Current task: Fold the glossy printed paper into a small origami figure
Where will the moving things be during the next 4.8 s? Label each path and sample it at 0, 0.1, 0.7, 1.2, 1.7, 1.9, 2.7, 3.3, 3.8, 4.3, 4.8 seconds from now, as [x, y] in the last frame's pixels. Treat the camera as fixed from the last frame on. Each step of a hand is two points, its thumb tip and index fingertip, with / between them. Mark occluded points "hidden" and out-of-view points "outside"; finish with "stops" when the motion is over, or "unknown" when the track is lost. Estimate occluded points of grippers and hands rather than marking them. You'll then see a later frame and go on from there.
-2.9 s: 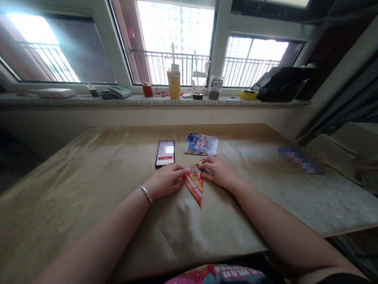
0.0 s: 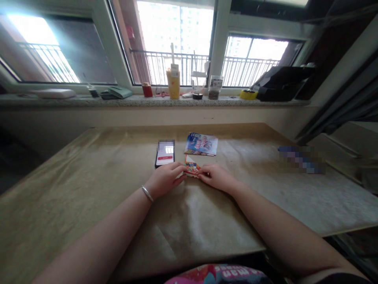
left hand: [185, 175]/[186, 173] [184, 175]/[186, 171] [183, 174]/[183, 172] [185, 178]/[187, 180] [177, 177]/[183, 177] [176, 176]/[180, 178] [181, 178]/[182, 176] [179, 175]/[183, 174] [178, 172]/[174, 174] [184, 176]/[192, 175] [184, 178]/[190, 178]
right hand: [199, 177]/[196, 178] [200, 176]/[198, 178] [198, 171]/[201, 175] [200, 167]/[202, 171] [208, 165]/[214, 168] [209, 167]/[215, 170] [209, 171]/[201, 162] [210, 177]/[199, 169] [208, 171]/[207, 174] [200, 172]/[194, 174] [201, 176]/[194, 177]

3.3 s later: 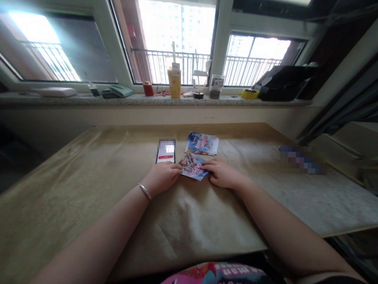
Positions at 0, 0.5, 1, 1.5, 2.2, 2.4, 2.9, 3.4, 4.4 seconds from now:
left hand: [179, 174]/[184, 173] [179, 171]/[175, 173] [184, 175]/[192, 174] [184, 177]/[190, 177] [167, 175]/[176, 179] [165, 176]/[174, 180] [163, 178]/[173, 182] [163, 176]/[169, 180] [173, 170]/[173, 170]
right hand: [211, 176]/[200, 169] [208, 170]/[208, 173] [200, 172]/[195, 173] [201, 175]/[194, 176] [216, 172]/[207, 177] [218, 171]/[211, 176] [223, 170]/[216, 176] [224, 168]/[220, 173] [210, 166]/[207, 166]

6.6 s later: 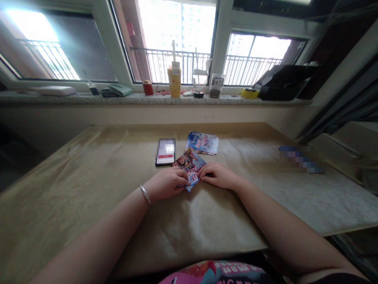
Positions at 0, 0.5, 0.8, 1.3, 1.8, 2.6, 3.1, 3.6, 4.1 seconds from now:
left hand: [186, 187]/[190, 188] [191, 178]/[186, 184] [187, 176]/[184, 178] [185, 174]/[182, 176] [184, 173]/[181, 175] [185, 180]/[188, 178] [186, 179]/[189, 178] [182, 177]/[183, 180] [185, 177]/[187, 176]
right hand: [202, 179]/[200, 182] [202, 176]/[201, 179] [202, 177]/[201, 175] [201, 177]/[198, 178] [200, 176]/[196, 175] stops

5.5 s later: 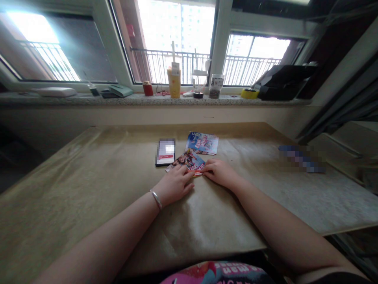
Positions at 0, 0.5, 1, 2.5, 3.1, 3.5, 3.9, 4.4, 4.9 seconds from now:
right hand: [203, 173]/[201, 174] [203, 174]/[200, 175] [203, 176]/[199, 178] [209, 174]/[207, 177] [215, 172]/[212, 175] [218, 172]/[214, 175] [219, 172]/[216, 174] [216, 166]/[213, 168] [204, 176]/[202, 176]

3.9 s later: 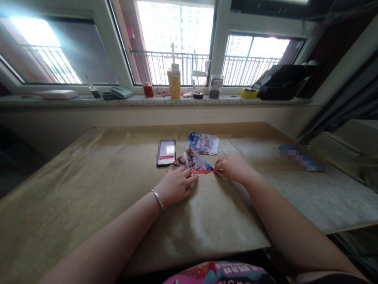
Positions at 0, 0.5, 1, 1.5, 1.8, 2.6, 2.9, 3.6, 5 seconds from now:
left hand: [191, 186]/[197, 179] [191, 184]/[198, 178] [195, 184]/[202, 175] [191, 182]/[199, 177] [185, 182]/[192, 180] [173, 181]/[184, 183] [172, 181]/[179, 185] [186, 176]/[184, 178] [181, 171]/[179, 173]
right hand: [220, 171]/[217, 174] [216, 166]/[213, 167] [205, 176]/[203, 176] [205, 175]/[204, 178] [205, 175]/[205, 178] [205, 175]/[206, 178] [206, 175]/[205, 176] [200, 176]/[200, 176] [207, 175]/[206, 175]

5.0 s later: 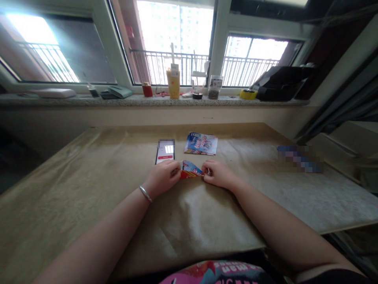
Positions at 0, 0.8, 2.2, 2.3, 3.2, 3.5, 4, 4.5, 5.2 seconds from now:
glossy red and blue printed paper sheet: [191, 170] [193, 169] [195, 169] [196, 169] [198, 169] [202, 173] [202, 178] [200, 170] [198, 167]
left hand: [180, 171]/[177, 174] [180, 173]/[179, 176] [186, 179]/[187, 180] [186, 179]/[186, 180] [186, 181]/[191, 183] [184, 177]/[191, 182] [183, 176]/[189, 175] [192, 188]/[197, 181] [187, 182]/[194, 178]
right hand: [206, 176]/[205, 176] [213, 174]/[212, 174] [204, 179]/[205, 179] [206, 178]/[206, 178] [207, 171]/[203, 170] [208, 168]/[203, 164] [209, 166]/[206, 166] [211, 161]/[207, 162] [208, 166]/[206, 166]

